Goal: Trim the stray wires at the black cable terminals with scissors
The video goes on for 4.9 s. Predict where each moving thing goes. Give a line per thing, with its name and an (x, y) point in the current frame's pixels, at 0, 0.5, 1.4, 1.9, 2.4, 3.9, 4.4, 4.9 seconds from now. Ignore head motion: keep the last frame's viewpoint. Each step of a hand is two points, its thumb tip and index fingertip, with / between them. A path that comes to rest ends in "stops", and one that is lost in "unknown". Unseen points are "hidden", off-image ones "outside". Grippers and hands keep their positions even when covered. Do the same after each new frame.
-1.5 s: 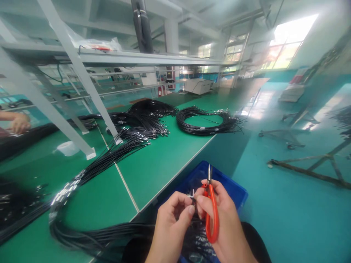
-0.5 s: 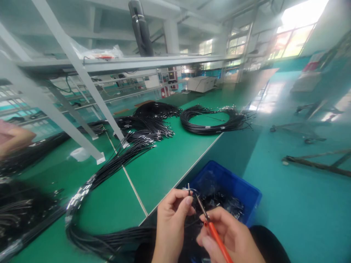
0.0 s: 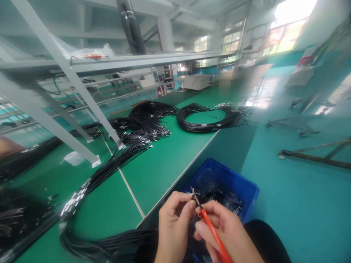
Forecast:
red-handled scissors: (208, 222) (212, 225) (226, 210) (225, 213) (221, 226) (214, 205) (208, 206) (205, 205)
taped black cable bundle: (69, 212) (66, 213) (67, 212) (64, 216) (57, 219) (56, 218) (55, 218) (58, 216)
left hand: (195, 202)/(196, 204) (193, 201)/(195, 203) (201, 206)/(202, 214) (200, 208)/(204, 220) (196, 208)/(191, 212) (201, 215)/(194, 221) (197, 213)/(192, 220) (192, 215)/(191, 219)
right hand: (192, 224)/(194, 217) (197, 232)/(201, 228) (210, 204)/(217, 192) (206, 203)/(214, 192) (215, 233)/(207, 227) (195, 202)/(202, 186) (196, 209)/(197, 192) (195, 208)/(195, 193)

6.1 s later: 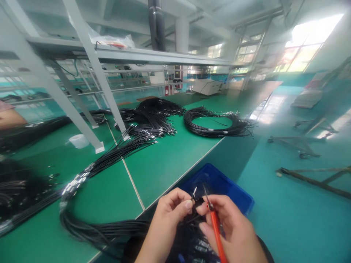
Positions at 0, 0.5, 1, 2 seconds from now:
red-handled scissors: (214, 221) (215, 222) (216, 223) (260, 212)
taped black cable bundle: (69, 193) (71, 191) (73, 189) (78, 193)
left hand: (193, 202)/(192, 209) (189, 201)/(190, 207) (190, 203)/(188, 208) (197, 201)/(199, 199)

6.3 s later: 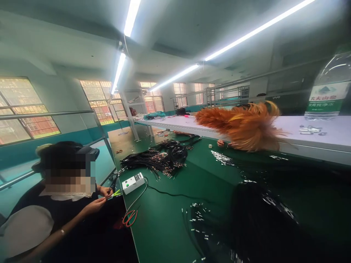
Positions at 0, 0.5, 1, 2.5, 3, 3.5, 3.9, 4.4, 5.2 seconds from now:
taped black cable bundle: hidden hidden hidden hidden (215, 173) (201, 161) (203, 159) stops
thick looped black cable bundle: (258, 212) (258, 212) (258, 212) (258, 212) (258, 212) (258, 212) (260, 205) (254, 194) (260, 200)

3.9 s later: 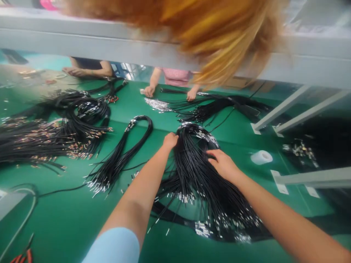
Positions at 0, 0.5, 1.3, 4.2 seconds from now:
thick looped black cable bundle: (195, 150) (190, 143) (195, 146) (206, 138)
left hand: (179, 136)/(177, 135) (184, 131)/(182, 130) (188, 140)/(185, 139) unknown
right hand: (208, 157)/(206, 153) (193, 135)/(191, 136) (185, 132)/(184, 133) (198, 128)/(199, 128)

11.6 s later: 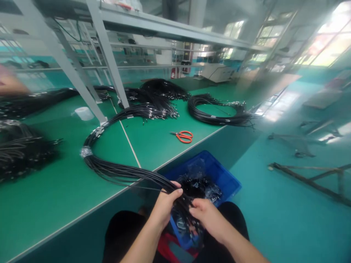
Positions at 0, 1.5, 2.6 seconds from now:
left hand: (183, 190)/(180, 187) (174, 183)/(170, 187) (177, 190)/(175, 194)
right hand: (190, 208)/(191, 212) (183, 207)/(191, 220) (192, 204)/(200, 219)

